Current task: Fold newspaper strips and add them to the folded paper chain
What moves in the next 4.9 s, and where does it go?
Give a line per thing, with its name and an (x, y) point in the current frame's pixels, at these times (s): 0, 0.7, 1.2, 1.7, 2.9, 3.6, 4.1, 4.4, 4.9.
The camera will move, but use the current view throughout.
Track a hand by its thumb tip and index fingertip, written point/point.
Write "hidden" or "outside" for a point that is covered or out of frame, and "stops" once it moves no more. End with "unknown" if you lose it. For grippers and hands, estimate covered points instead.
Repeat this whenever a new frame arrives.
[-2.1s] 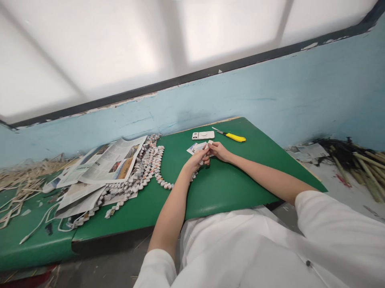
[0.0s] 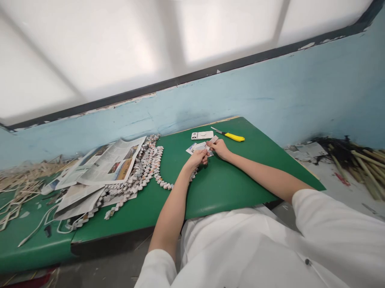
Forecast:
small folded newspaper strip: (211, 143) (208, 147) (209, 146) (210, 145) (204, 144) stops
left hand: (209, 147)/(208, 155) (206, 145)/(211, 151) (208, 147)/(210, 152) (211, 150)/(211, 154) (202, 144)/(202, 147) (197, 143)/(205, 147) (208, 149)/(209, 154) stops

